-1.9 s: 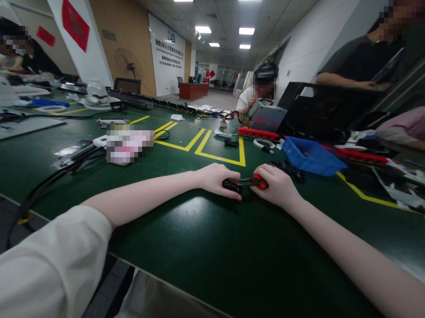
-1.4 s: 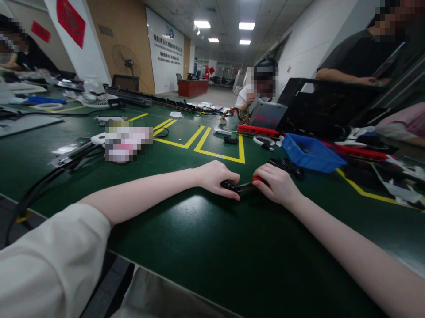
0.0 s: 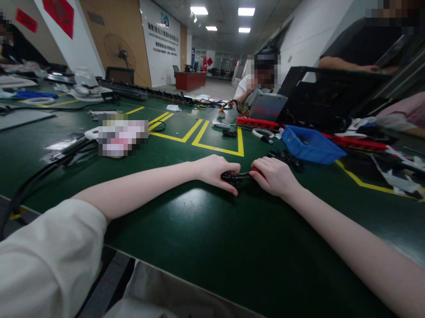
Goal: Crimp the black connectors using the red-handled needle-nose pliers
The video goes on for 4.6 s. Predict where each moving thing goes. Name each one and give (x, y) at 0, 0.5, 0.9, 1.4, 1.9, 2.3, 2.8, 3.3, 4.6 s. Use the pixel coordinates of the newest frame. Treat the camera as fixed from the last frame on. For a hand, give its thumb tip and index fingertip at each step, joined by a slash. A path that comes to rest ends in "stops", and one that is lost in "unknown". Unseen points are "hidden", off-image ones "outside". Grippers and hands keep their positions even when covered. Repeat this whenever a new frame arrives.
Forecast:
left hand: (236, 196)/(232, 177) (238, 191)/(230, 179) (238, 191)/(231, 179) (240, 186)/(231, 180) (237, 190)/(232, 179) (237, 190)/(230, 179) (238, 190)/(229, 180) (239, 187)/(228, 180) (220, 183)/(231, 180)
right hand: (249, 171)/(254, 174) (249, 171)/(253, 175) (248, 171)/(255, 176) (250, 168)/(256, 176) (248, 169)/(254, 177) (248, 169)/(254, 176) (249, 169)/(254, 176) (250, 168)/(254, 174) (263, 181)/(264, 164)

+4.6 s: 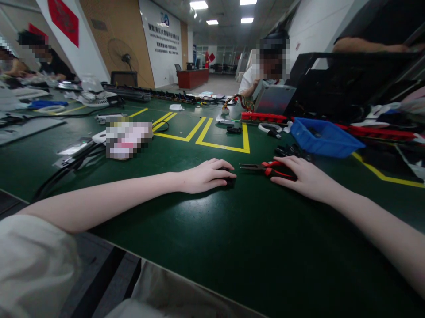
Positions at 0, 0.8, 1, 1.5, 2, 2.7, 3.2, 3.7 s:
red-handled needle-nose pliers: (267, 169) (273, 189) (277, 191) (273, 199) (270, 197) (268, 196) (273, 194) (271, 197)
black connector cable bundle: (230, 179) (232, 194) (231, 193) (224, 193) (223, 192) (223, 192) (225, 195) (225, 196)
left hand: (226, 182)/(237, 179) (227, 197)/(240, 192) (225, 194)/(236, 190) (227, 199)/(233, 188) (226, 200)/(232, 188) (226, 199)/(233, 188) (226, 202)/(235, 192) (225, 205)/(233, 196)
right hand: (271, 178)/(272, 161) (287, 198)/(289, 181) (286, 202)/(290, 181) (281, 209)/(284, 189) (278, 207)/(282, 189) (282, 205)/(281, 190) (283, 202)/(285, 186) (277, 209)/(281, 188)

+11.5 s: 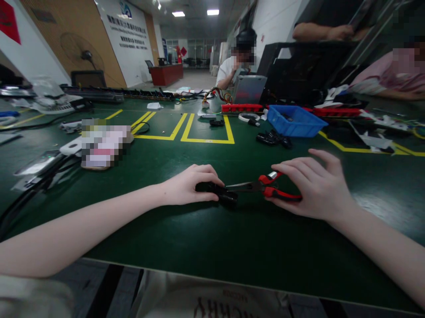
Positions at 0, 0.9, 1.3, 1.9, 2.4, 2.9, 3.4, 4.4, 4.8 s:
left hand: (217, 198)/(224, 188) (217, 201)/(216, 197) (217, 201)/(212, 193) (220, 210)/(210, 195) (217, 203)/(224, 188) (217, 202)/(232, 190) (218, 200)/(231, 190) (221, 201)/(229, 179) (223, 201)/(220, 187)
right hand: (268, 193)/(271, 169) (272, 186)/(273, 165) (271, 189)/(274, 169) (272, 189)/(273, 165) (275, 189)/(271, 167) (272, 195)/(268, 172) (273, 195)/(269, 176) (272, 193)/(269, 179) (270, 196)/(268, 182)

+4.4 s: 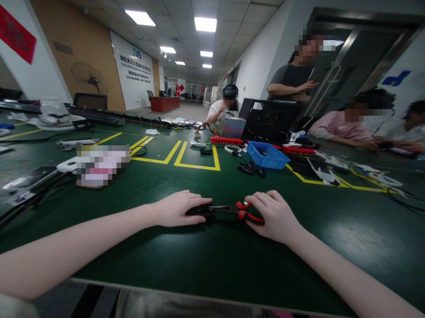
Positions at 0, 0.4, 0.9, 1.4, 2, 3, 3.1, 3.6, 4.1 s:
left hand: (205, 219)/(213, 200) (206, 220)/(205, 207) (206, 217)/(206, 209) (206, 220)/(208, 209) (206, 219)/(210, 208) (200, 212)/(215, 214) (200, 211)/(215, 214) (200, 209)/(215, 213) (208, 229)/(217, 202)
right hand: (247, 215)/(244, 202) (246, 217)/(244, 204) (246, 217)/(244, 205) (246, 215)/(243, 201) (246, 212)/(243, 197) (246, 213)/(241, 199) (246, 213)/(241, 200) (241, 218)/(240, 201) (240, 220)/(241, 204)

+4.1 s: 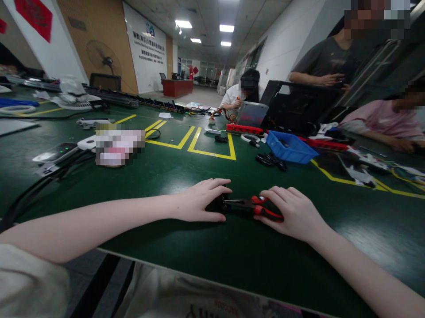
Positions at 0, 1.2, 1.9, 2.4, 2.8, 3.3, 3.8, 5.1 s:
left hand: (224, 220)/(234, 193) (226, 226)/(236, 197) (226, 218)/(234, 192) (226, 219)/(232, 193) (226, 219)/(232, 193) (227, 216)/(233, 194) (225, 221)/(233, 192) (221, 217)/(224, 201)

